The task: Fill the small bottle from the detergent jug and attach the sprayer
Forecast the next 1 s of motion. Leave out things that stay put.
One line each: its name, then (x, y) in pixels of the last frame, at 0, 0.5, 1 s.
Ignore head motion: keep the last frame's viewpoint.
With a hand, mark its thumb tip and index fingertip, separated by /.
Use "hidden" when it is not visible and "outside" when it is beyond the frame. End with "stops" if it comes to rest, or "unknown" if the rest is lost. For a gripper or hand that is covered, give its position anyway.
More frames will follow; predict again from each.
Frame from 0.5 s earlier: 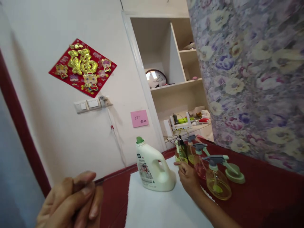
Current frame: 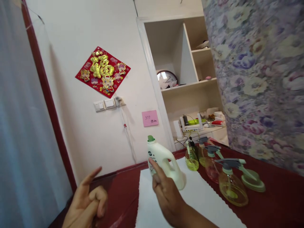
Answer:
left hand: (107, 192)/(100, 171) (106, 171)/(78, 150) (118, 159)/(107, 143)
right hand: (155, 183)/(148, 159) (122, 174)/(119, 143) (129, 156)/(130, 138)

